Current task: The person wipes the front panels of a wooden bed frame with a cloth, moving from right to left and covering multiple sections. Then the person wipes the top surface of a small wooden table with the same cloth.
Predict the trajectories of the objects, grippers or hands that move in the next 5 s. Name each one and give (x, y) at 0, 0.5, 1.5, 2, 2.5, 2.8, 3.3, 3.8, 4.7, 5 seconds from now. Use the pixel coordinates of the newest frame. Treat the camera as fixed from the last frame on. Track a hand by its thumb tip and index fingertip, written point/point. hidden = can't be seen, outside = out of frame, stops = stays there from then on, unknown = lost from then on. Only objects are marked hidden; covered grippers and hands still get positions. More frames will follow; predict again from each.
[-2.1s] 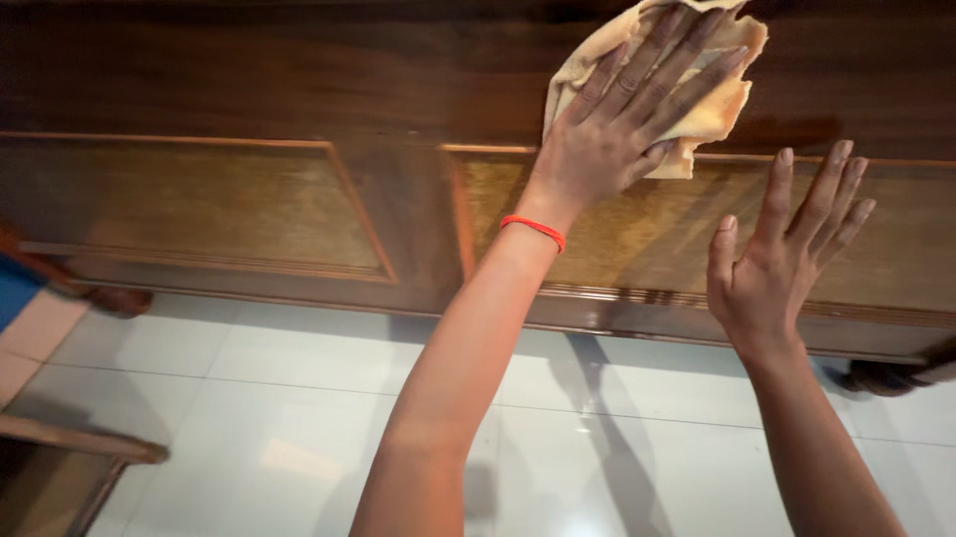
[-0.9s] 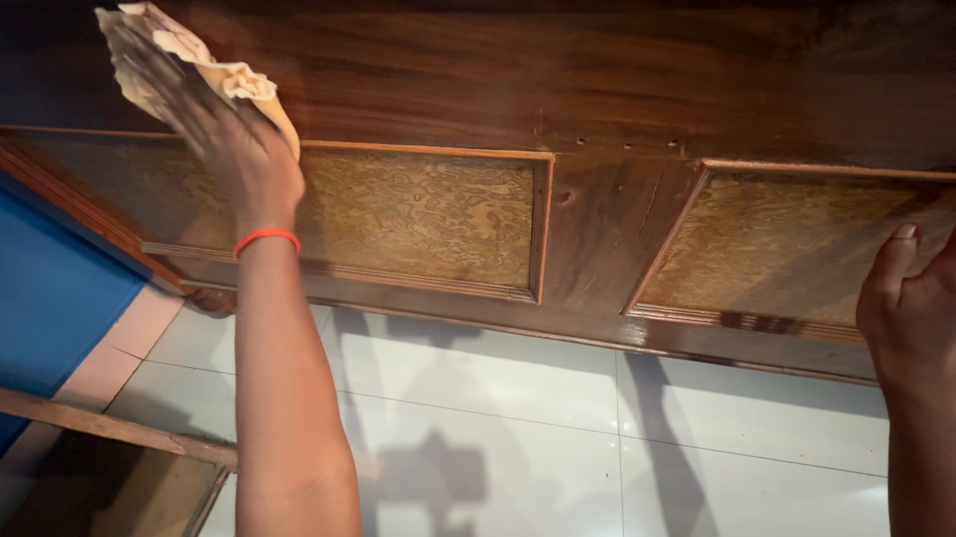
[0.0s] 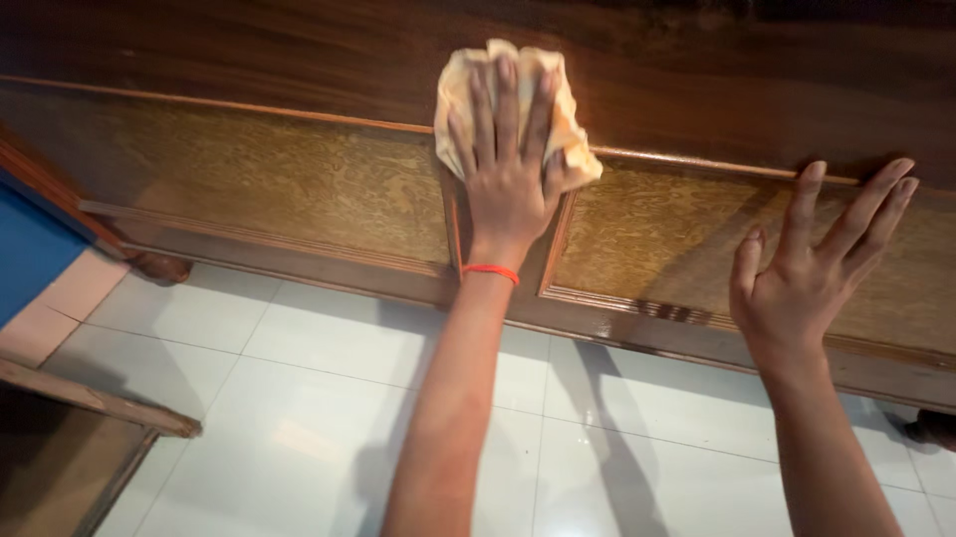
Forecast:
pale yellow cleaning cloth: (511, 113) (498, 279) (643, 87) outside outside outside (934, 116) (699, 82) (396, 41) (348, 52)
left hand: (562, 144)/(545, 82) (529, 296)/(516, 261) (699, 120)/(694, 42) outside outside outside (910, 170)/outside (697, 144)/(753, 55) (440, 95)/(424, 2) (394, 94)/(376, 10)
right hand: (771, 244)/(809, 185) (772, 254)/(806, 198) outside outside outside outside outside (952, 258)/outside (820, 238)/(902, 198) (821, 227)/(888, 193)

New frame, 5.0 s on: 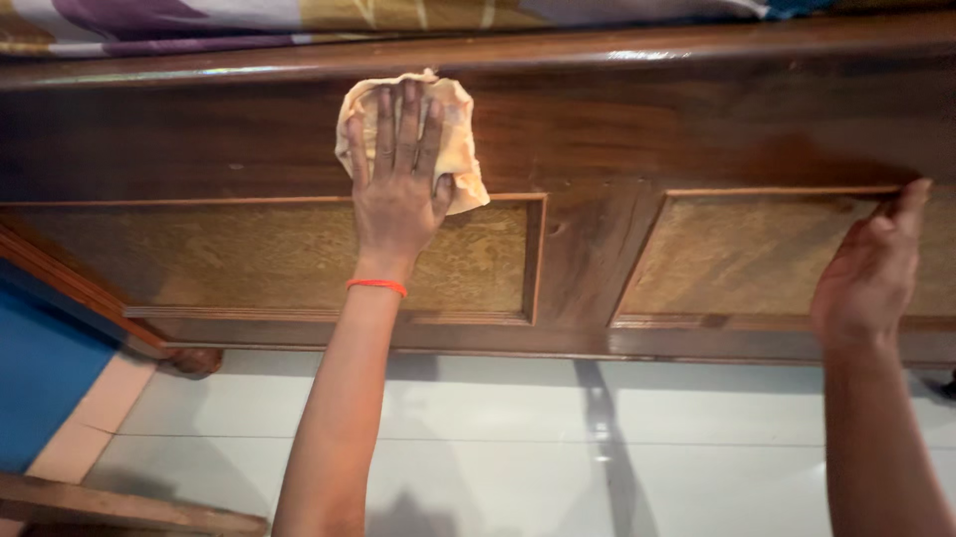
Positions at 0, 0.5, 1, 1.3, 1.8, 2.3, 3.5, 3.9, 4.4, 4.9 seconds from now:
pale yellow cleaning cloth: (409, 140) (432, 133) (573, 132) (623, 127) (611, 130) (474, 132) (405, 115) (592, 112) (574, 293) (598, 231)
left hand: (453, 169)/(435, 100) (481, 139)/(416, 94) (618, 147)/(583, 94) (670, 155)/(643, 92) (647, 165)/(642, 98) (507, 166)/(497, 97) (471, 142)/(421, 78) (644, 144)/(628, 77) (599, 321)/(598, 282) (632, 256)/(626, 211)
right hand: (877, 219)/(924, 178) (896, 202)/(955, 167) (912, 188)/outside (938, 183)/outside (864, 206)/(903, 193) (741, 232)/(796, 203) (680, 230)/(764, 215) (684, 238)/(746, 197) (687, 252)/(731, 207) (686, 253)/(728, 207)

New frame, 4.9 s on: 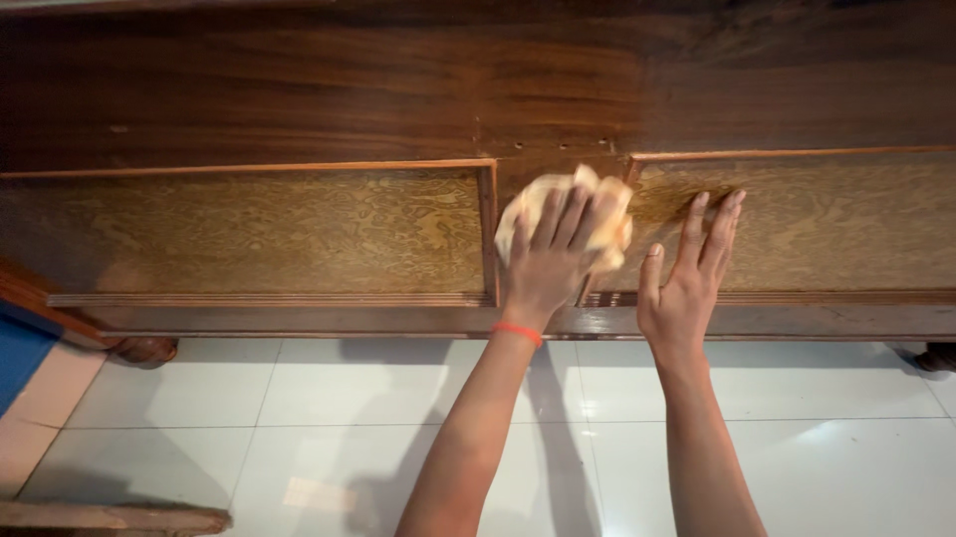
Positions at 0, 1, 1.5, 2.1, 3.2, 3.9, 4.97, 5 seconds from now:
pale yellow cleaning cloth: (566, 221) (76, 89) (100, 174) (482, 217) (118, 203) (427, 258) (420, 266) (436, 266)
left hand: (602, 248)/(595, 199) (141, 115)/(36, 51) (172, 182)/(97, 149) (523, 239)/(521, 195) (179, 220)/(94, 184) (458, 295)/(459, 249) (441, 244)/(386, 266) (458, 243)/(402, 265)
right hand: (657, 245)/(702, 195) (635, 233)/(650, 206) (641, 231)/(668, 212) (636, 245)/(682, 214) (646, 236)/(631, 230) (632, 244)/(673, 211) (651, 242)/(693, 211) (651, 242)/(695, 211)

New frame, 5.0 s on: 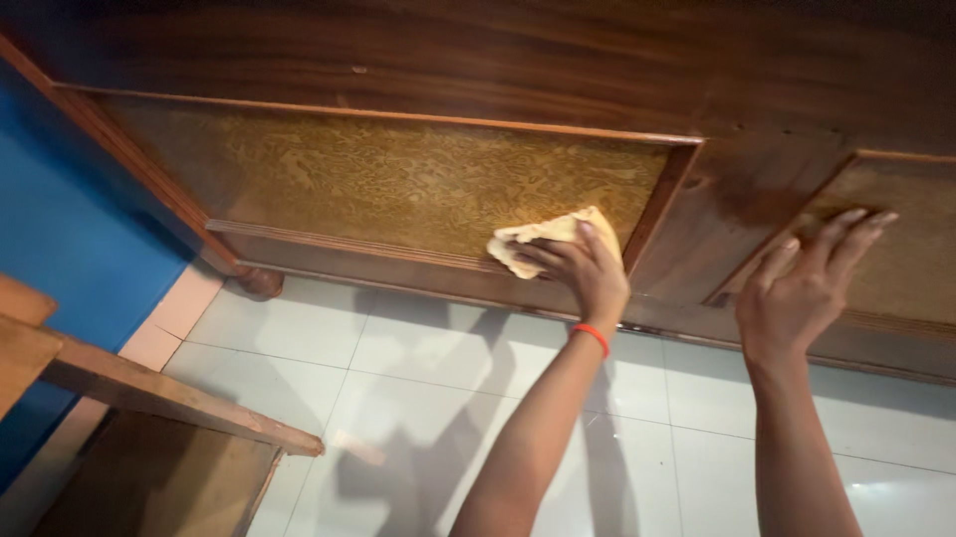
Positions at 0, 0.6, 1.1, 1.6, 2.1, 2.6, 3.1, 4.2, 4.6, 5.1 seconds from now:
pale yellow cleaning cloth: (556, 243) (645, 264) (728, 261) (833, 129) (516, 87) (875, 73) outside (374, 72) (620, 64) (765, 147)
left hand: (583, 223)/(520, 239) (615, 254)/(617, 243) (654, 283)/(616, 229) (523, 206)/(522, 183) (496, 207)/(490, 196) (525, 224)/(491, 215) (532, 231)/(498, 217) (483, 258)/(464, 229) (503, 257)/(481, 233) (551, 239)/(529, 217)
right hand: (797, 240)/(853, 212) (671, 294)/(712, 266) (741, 262)/(730, 234) (776, 123)/(826, 86) (474, 119)/(453, 67) (812, 93)/(876, 37) outside (352, 130)/(301, 70) (564, 136)/(544, 61) (686, 176)/(731, 127)

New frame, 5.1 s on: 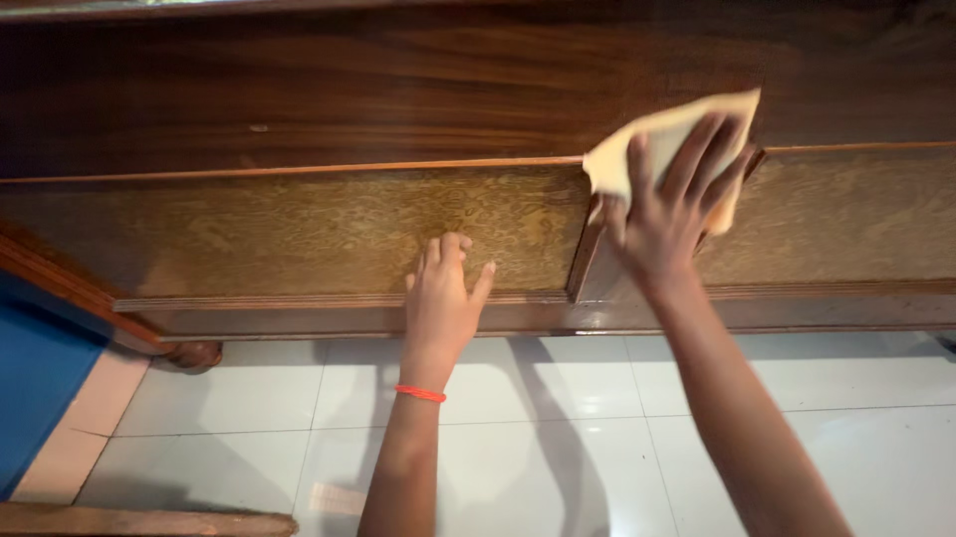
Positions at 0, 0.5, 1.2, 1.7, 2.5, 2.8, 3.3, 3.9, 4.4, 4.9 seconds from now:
pale yellow cleaning cloth: (675, 157) (622, 295) (735, 90) (350, 99) (575, 86) (786, 76) outside (773, 84) (625, 268) (646, 220)
left hand: (492, 266)/(468, 246) (507, 275)/(476, 254) (510, 277)/(486, 247) (496, 282)/(473, 253) (509, 260)/(455, 252) (503, 264)/(445, 255) (500, 268)/(438, 259) (494, 291)/(449, 259) (487, 314)/(449, 268) (480, 320)/(442, 274)
right hand: (610, 189)/(642, 141) (582, 317)/(594, 284) (655, 97)/(727, 27) (302, 149)/(272, 84) (524, 155)/(504, 96) (711, 143)/(717, 75) outside (702, 114)/(750, 47) (580, 288)/(593, 253) (604, 251)/(613, 209)

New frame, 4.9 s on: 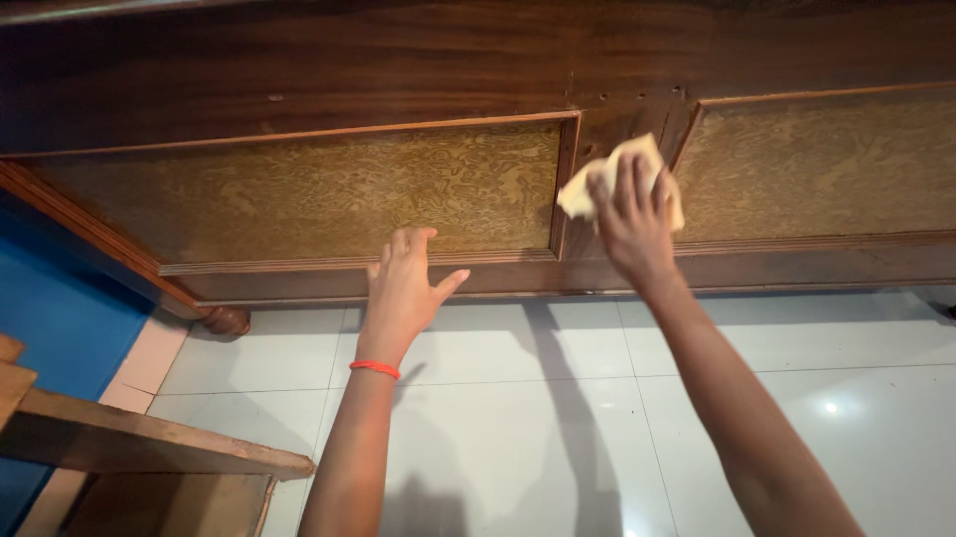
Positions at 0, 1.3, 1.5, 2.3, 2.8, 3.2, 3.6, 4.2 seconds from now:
pale yellow cleaning cloth: (624, 183) (268, 85) (391, 69) (812, 31) outside (720, 64) (601, 229) (639, 130)
left hand: (465, 274)/(431, 233) (423, 235)/(385, 195) (438, 232)/(399, 197) (489, 233)/(435, 176) (482, 238)/(435, 178) (485, 238)/(441, 176) (479, 242)/(442, 176) (470, 245)/(446, 180)
right hand: (587, 215)/(592, 173) (255, 133)/(189, 87) (368, 141)/(322, 83) (766, 73)/outside outside (670, 93)/(702, 42) (563, 252)/(574, 219) (596, 156)/(609, 112)

